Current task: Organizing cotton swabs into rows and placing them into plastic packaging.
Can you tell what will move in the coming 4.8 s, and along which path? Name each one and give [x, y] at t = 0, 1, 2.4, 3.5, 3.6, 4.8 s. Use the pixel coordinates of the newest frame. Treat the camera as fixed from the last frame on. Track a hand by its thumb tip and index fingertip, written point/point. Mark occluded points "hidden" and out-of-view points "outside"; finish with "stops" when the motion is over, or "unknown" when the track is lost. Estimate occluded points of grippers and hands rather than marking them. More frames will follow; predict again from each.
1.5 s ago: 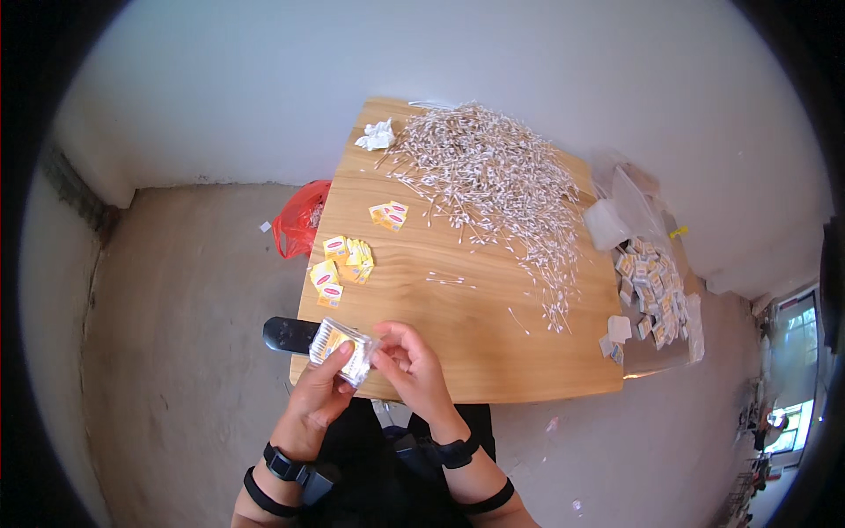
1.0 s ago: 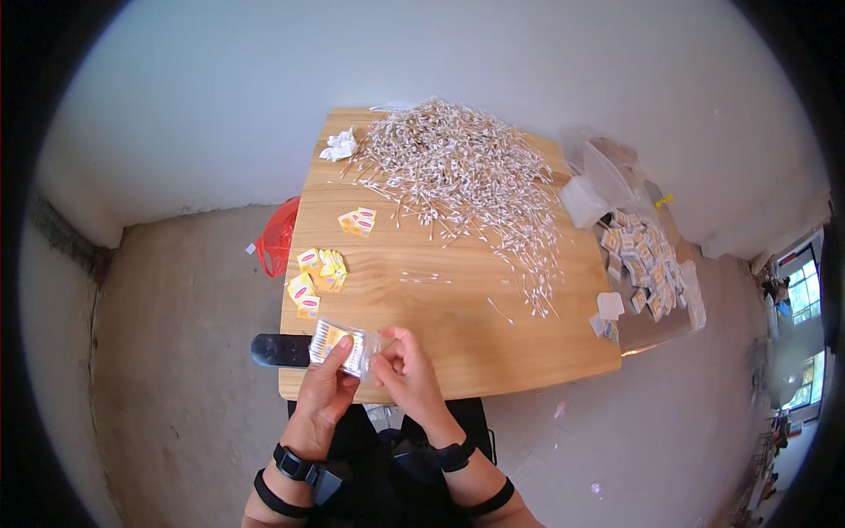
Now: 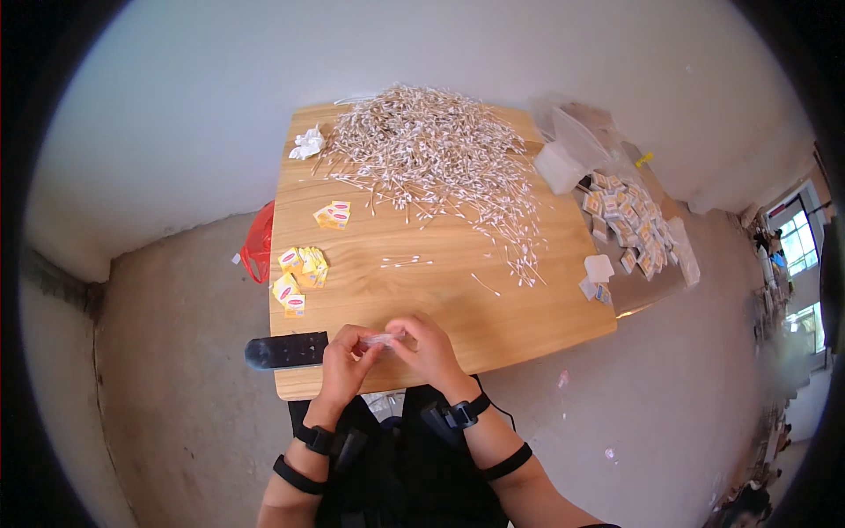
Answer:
clear packet of cotton swabs with yellow label: [378, 342] [376, 349] [388, 344] [608, 200] stops
white paper tissue: [598, 268] [598, 268] [598, 268] [598, 268] [598, 268] [588, 226]
left hand: [380, 347]/[375, 337] [376, 350]/[373, 344] [380, 334]/[382, 340] [359, 336]/[361, 341] [358, 337]/[360, 341] outside
right hand: [391, 338]/[394, 331] [387, 346]/[385, 341] [391, 331]/[386, 335] [600, 302]/[599, 296] [602, 305]/[602, 299] [598, 236]/[592, 232]

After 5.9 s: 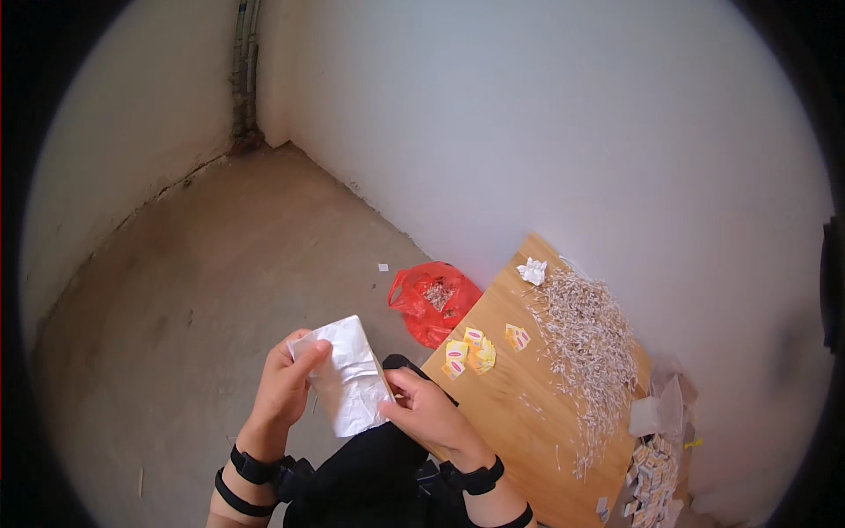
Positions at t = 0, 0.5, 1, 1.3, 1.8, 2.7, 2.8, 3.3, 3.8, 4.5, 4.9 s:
white paper tissue: [346, 376] [353, 385] [367, 354] [376, 361] [386, 462] [391, 457] [383, 451] [380, 460] [392, 458] [416, 460] [417, 467]
left hand: [320, 342]/[325, 344] [338, 354]/[336, 348] [375, 385]/[366, 363] [342, 355]/[349, 343] outside [444, 487]/outside [425, 488]/outside outside [454, 472]/[406, 514] [418, 527]/outside [383, 479]/[364, 488]
right hand: [376, 403]/[373, 372] [384, 363]/[373, 354] [366, 381]/[367, 369] [393, 374]/[395, 359] outside [438, 521]/[406, 452] [426, 508]/[399, 440] [415, 496]/[395, 436] [407, 487]/[393, 435] [362, 489]/[345, 447] [355, 493]/[343, 456]

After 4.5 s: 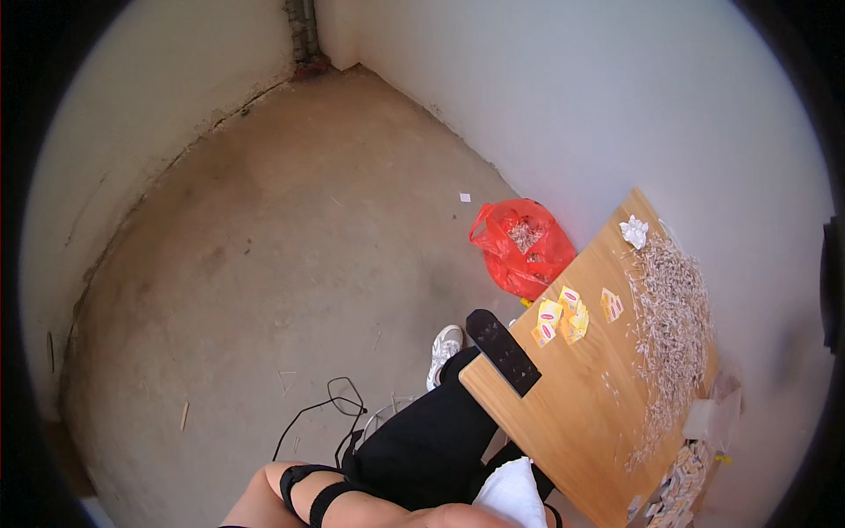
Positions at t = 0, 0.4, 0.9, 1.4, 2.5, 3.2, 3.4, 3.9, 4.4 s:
white paper tissue: [512, 494] [509, 495] [505, 522] [506, 527] [453, 393] [477, 388] outside hidden hidden
right hand: [433, 512]/[422, 464] [420, 505]/[414, 463] [370, 508]/[362, 469] [427, 500]/[426, 464] [497, 372]/[524, 335] [528, 365]/[527, 346] outside/[650, 505] unknown

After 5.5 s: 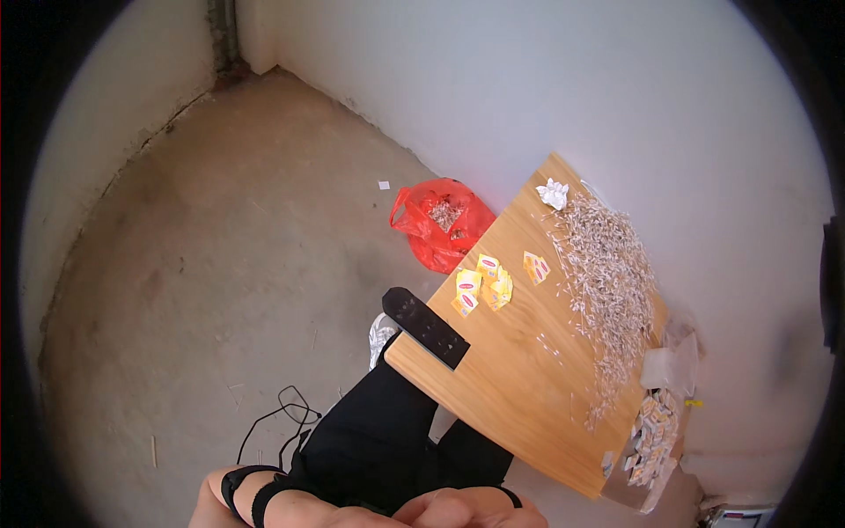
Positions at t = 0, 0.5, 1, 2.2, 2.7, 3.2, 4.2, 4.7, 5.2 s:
right hand: outside outside outside outside outside outside [587, 487]/[596, 478] [595, 495]/[604, 491] outside

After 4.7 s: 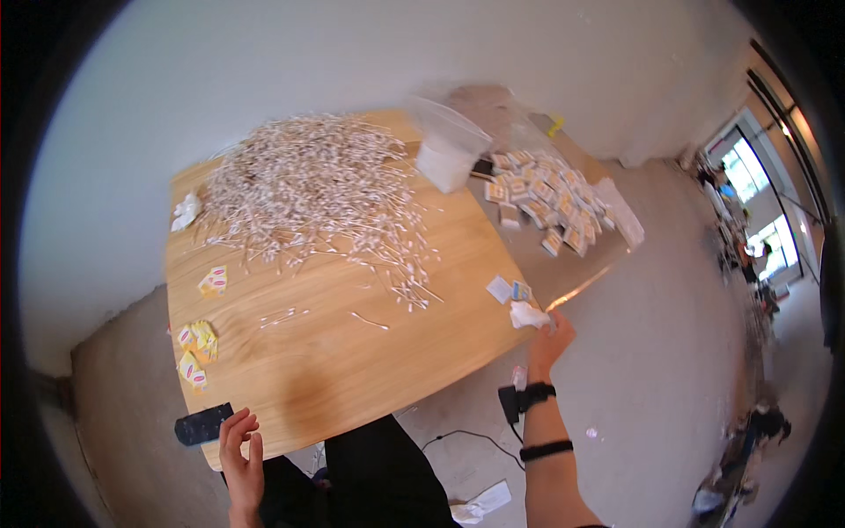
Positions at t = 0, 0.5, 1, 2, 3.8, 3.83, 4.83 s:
large translucent bag of plastic pouches: [448, 152] [448, 152] [448, 152] [448, 152] [449, 153] [450, 155] [457, 174]
left hand: [256, 436]/[254, 422] [270, 435]/[265, 419] [249, 441]/[243, 425] [249, 433]/[247, 418] [306, 383]/[287, 350] stops
right hand: [546, 327]/[550, 314] outside outside outside [459, 137]/[462, 138] [459, 140]/[463, 142] [468, 171]/[469, 171]

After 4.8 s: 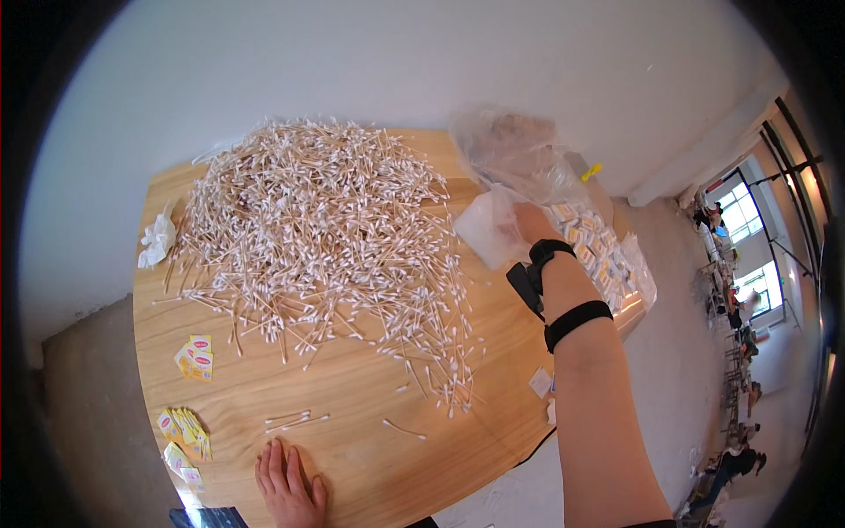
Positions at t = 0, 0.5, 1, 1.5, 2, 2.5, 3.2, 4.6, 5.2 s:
large translucent bag of plastic pouches: [495, 224] [499, 227] [497, 227] [499, 227] [495, 227] [500, 226] [510, 207] [509, 205] [514, 197]
stack of small clear plastic pouches: hidden hidden hidden hidden hidden hidden hidden [533, 193] [594, 163]
right hand: [507, 221]/[507, 220] [506, 221]/[506, 219] [503, 225]/[505, 213] [515, 227]/[518, 217] [511, 222]/[513, 214] [510, 225]/[512, 219] [525, 198]/[527, 193] [535, 183]/[531, 175] [612, 179]/[606, 155]

